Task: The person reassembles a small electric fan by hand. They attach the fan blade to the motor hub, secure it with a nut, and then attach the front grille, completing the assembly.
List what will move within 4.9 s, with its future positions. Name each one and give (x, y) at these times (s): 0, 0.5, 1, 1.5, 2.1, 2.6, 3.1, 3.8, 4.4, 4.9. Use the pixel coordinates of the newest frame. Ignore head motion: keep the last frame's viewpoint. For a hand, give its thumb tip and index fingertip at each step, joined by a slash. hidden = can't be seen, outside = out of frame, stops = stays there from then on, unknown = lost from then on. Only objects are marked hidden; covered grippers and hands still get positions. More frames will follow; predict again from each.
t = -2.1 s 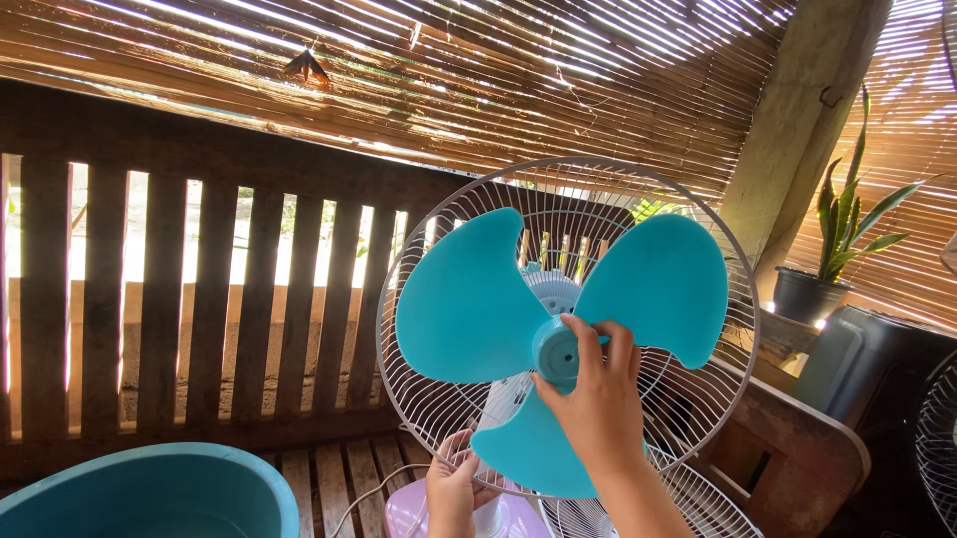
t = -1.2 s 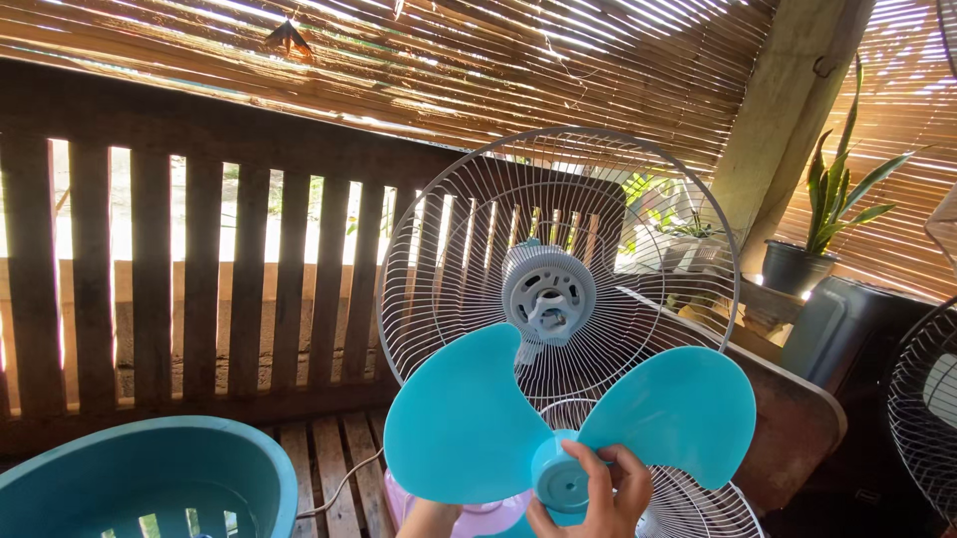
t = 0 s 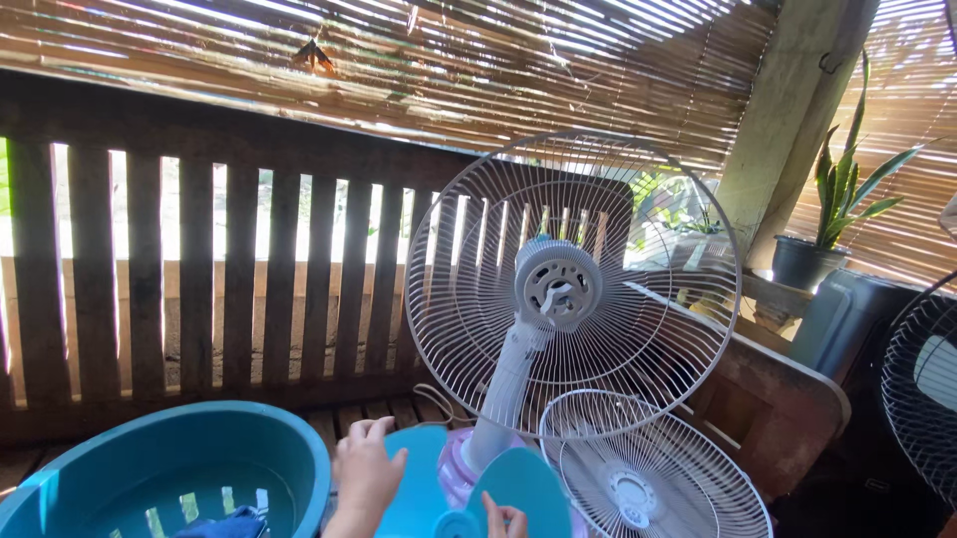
teal three-blade fan propeller: (461, 522) (409, 410) stops
white plastic grille lock nut: (561, 299) (561, 299) (558, 290) (556, 288) (563, 288) (559, 284) stops
left hand: (406, 454)/(391, 418) (505, 421)/(472, 428) (496, 392)/(493, 382) (491, 391)/(488, 384) (486, 387)/(483, 381) (488, 385)/(484, 379) (484, 387)/(481, 379) (485, 379)/(443, 382) (561, 309)/(527, 251) (554, 294)/(555, 259)
right hand: (484, 503)/(484, 480) (540, 331)/(588, 276) (550, 309)/(575, 273) (545, 312)/(566, 270) (551, 308)/(573, 267) (546, 303)/(571, 267) (554, 293)/(562, 276) stops

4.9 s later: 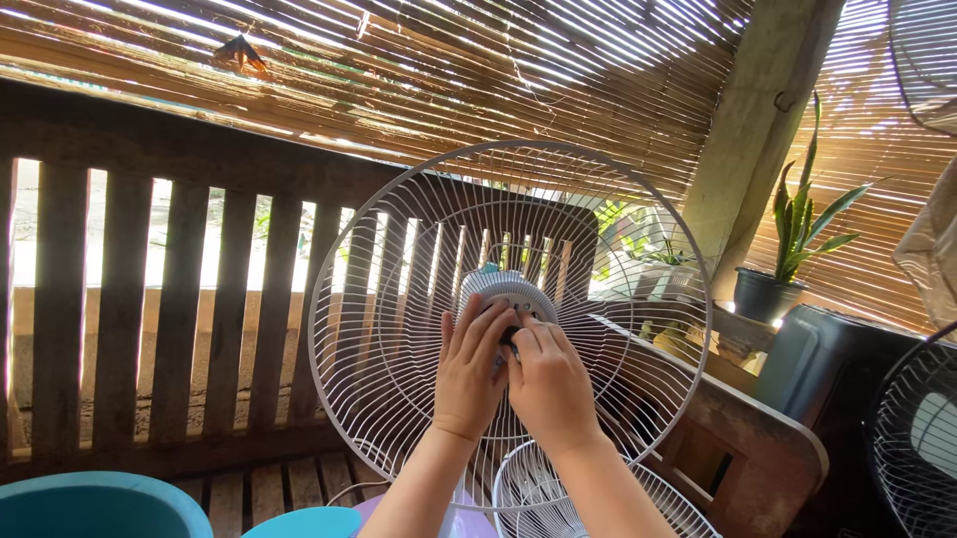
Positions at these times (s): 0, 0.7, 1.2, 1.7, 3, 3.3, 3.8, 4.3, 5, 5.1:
left hand: (507, 352)/(509, 310) (500, 350)/(494, 319) (501, 352)/(501, 320) (513, 354)/(501, 316) (504, 349)/(495, 324) (502, 351)/(501, 322) (501, 350)/(501, 319) (504, 356)/(485, 326) (483, 355)/(478, 326) (480, 350)/(481, 331)
right hand: (510, 350)/(517, 336) (499, 352)/(508, 346) (508, 357)/(517, 347) (511, 358)/(528, 351) (504, 358)/(515, 377) stops

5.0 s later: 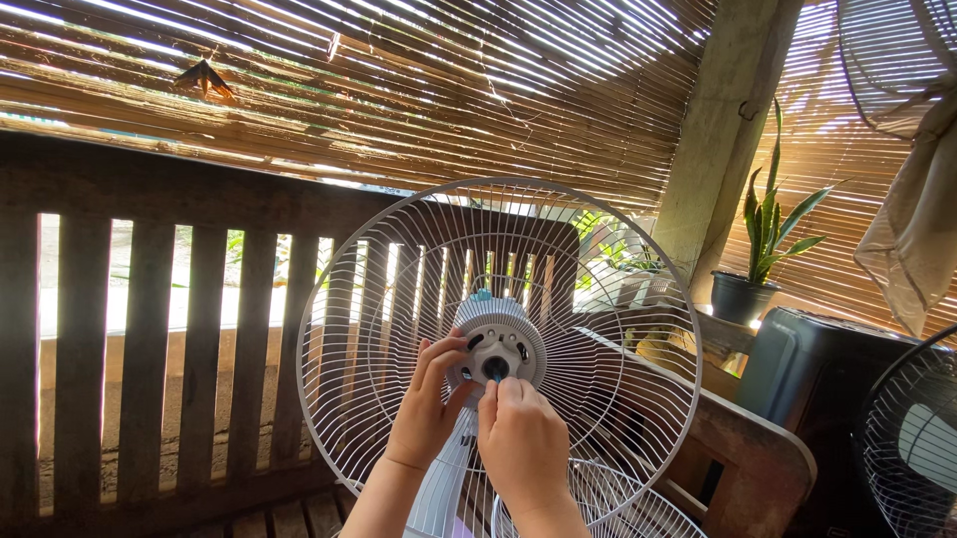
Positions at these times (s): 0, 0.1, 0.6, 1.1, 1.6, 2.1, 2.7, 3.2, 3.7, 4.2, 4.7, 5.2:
left hand: (471, 383)/(465, 353) (468, 378)/(468, 358) (493, 383)/(474, 350) (478, 388)/(469, 359) (485, 391)/(463, 353) (492, 389)/(468, 358) (487, 394)/(466, 356) (491, 389)/(468, 350) (487, 390)/(465, 349) (486, 391)/(480, 352) (471, 380)/(463, 350) (484, 395)/(471, 353)
right hand: (490, 386)/(501, 407) (489, 386)/(501, 407) (488, 387)/(500, 406) (488, 387)/(500, 408) (489, 387)/(500, 405) (491, 387)/(503, 406) (490, 388)/(502, 405) (497, 386)/(508, 404) (497, 385)/(510, 404) (497, 386)/(509, 405) (496, 385)/(507, 404) (490, 395)/(517, 382)

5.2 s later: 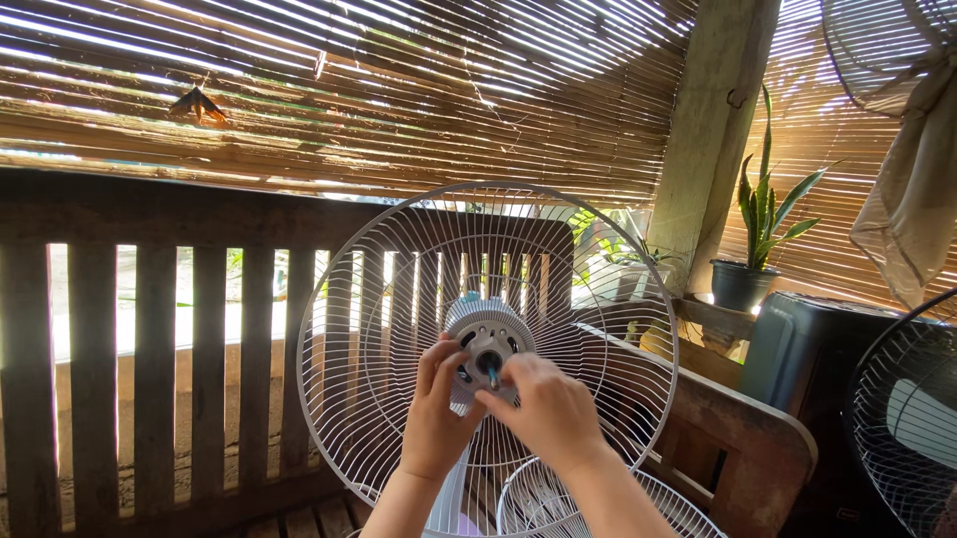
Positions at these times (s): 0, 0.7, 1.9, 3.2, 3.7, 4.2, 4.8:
left hand: (481, 391)/(466, 353) (505, 392)/(501, 373) (487, 382)/(478, 344) (499, 401)/(469, 360) (504, 402)/(471, 354) (494, 415)/(452, 354) outside
right hand: (485, 391)/(511, 378) (512, 383)/(494, 336) (514, 382)/(521, 358) (540, 393)/(526, 368) (538, 398)/(523, 354) (535, 439)/(528, 391) outside

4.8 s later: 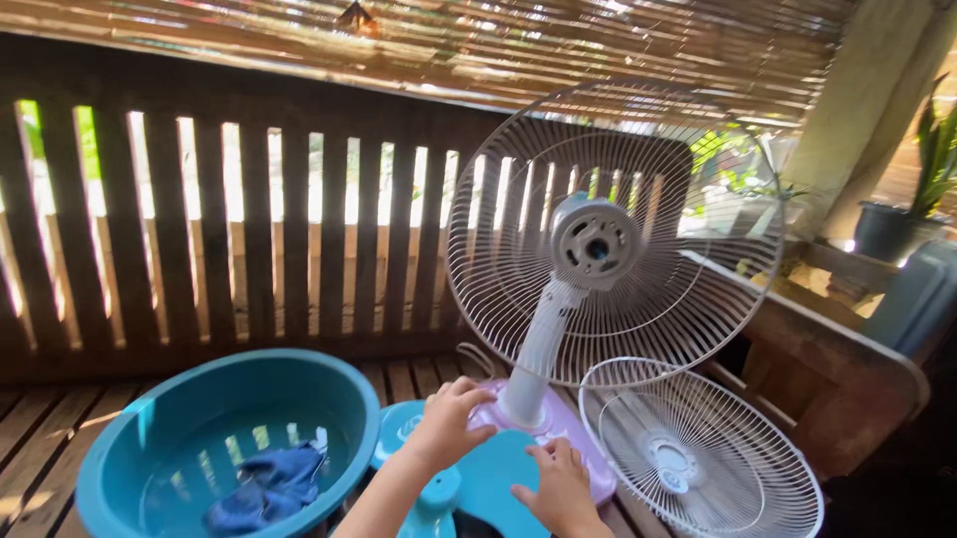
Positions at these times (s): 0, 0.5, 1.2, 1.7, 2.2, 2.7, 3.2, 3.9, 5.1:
teal three-blade fan propeller: (443, 486) (439, 479) (579, 434) (624, 272) (626, 266) (625, 267) (626, 265) (621, 257) (605, 255)
left hand: (492, 431)/(494, 398) (442, 521)/(450, 455) (583, 457)/(588, 416) (643, 310)/(594, 227) (638, 295)/(598, 229) (635, 298)/(601, 232) (639, 295)/(598, 227) (631, 289)/(596, 223) (513, 354)/(502, 346)
right hand: (517, 487)/(531, 442) (557, 470)/(556, 467) (768, 379)/(761, 359) (668, 347)/(703, 301) (624, 327)/(652, 280) (629, 319)/(648, 282) (638, 303)/(645, 272) (638, 283)/(641, 261) (584, 291)/(613, 241)

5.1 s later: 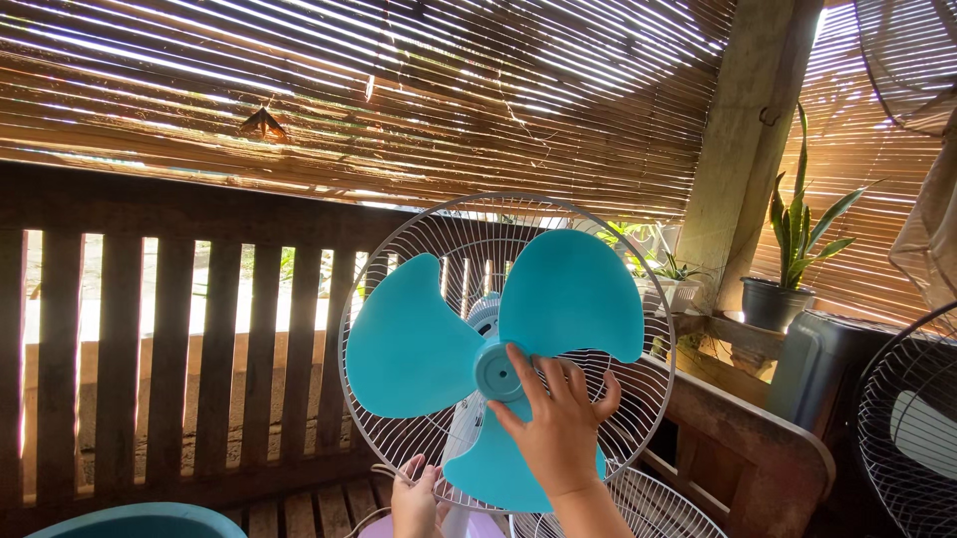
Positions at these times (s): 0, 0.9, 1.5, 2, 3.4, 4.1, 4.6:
left hand: (432, 469)/(420, 459) (428, 465)/(415, 452) (410, 458)/(419, 458) (418, 451)/(423, 456) (430, 443)/(439, 460) (436, 453)/(397, 472) (474, 409)/(469, 382)
right hand: (491, 405)/(514, 348) (491, 396)/(519, 347) (492, 402)/(514, 349) (485, 391)/(503, 339) (486, 390)/(551, 335) (487, 388)/(541, 326) (486, 389)/(540, 327)

